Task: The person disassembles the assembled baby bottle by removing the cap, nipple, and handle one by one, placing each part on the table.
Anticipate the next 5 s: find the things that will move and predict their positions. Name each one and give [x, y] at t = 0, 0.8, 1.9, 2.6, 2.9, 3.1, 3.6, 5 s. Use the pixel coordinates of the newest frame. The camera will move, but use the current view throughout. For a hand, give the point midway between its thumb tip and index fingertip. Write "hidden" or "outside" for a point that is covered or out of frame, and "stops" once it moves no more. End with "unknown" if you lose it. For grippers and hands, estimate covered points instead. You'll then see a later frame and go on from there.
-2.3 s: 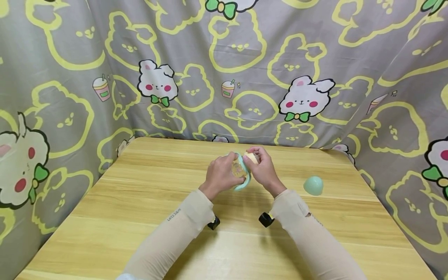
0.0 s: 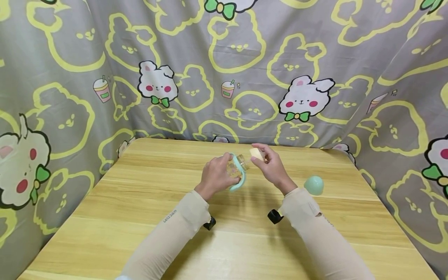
nipple with cream collar and straw: [256, 154] [263, 151] [268, 146] [273, 145] [273, 145] [274, 147] [270, 152] [260, 167]
right hand: [253, 151] [259, 148] [265, 143] [270, 142] [270, 142] [270, 144] [266, 149] [256, 164]

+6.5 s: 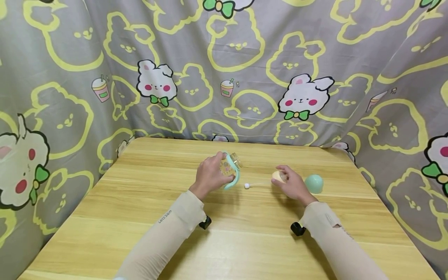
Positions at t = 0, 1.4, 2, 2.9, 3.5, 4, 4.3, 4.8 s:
nipple with cream collar and straw: [278, 177] [284, 181] [284, 181] [284, 182] stops
right hand: [275, 174] [282, 177] [282, 178] [284, 175] [288, 168] [277, 168] [260, 172] [242, 173]

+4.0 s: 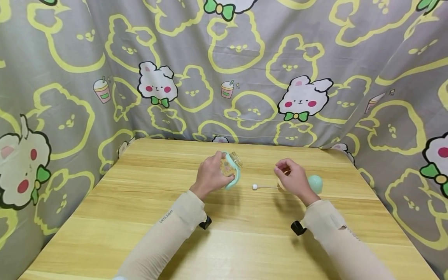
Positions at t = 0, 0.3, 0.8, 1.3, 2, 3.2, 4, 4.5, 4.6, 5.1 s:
mint green bottle handle: [232, 163] [233, 161] [235, 157] [235, 156] [236, 155] stops
right hand: [277, 169] [260, 172] [242, 173] [241, 172] [242, 170] [244, 168] stops

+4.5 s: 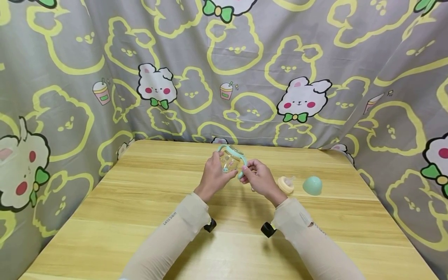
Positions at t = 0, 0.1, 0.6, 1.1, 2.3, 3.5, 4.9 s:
clear baby bottle body: [230, 162] [230, 162] [230, 162] [232, 161] [229, 160] [222, 156] [221, 156]
mint green bottle handle: [234, 153] [234, 153] [235, 153] [240, 146] [243, 148] [239, 161] [232, 174]
left hand: [231, 163] [231, 163] [231, 164] [232, 165] [228, 165] [222, 161] [221, 161]
right hand: [243, 168] [243, 168] [244, 167] [249, 163] [252, 165] [247, 174] [240, 186]

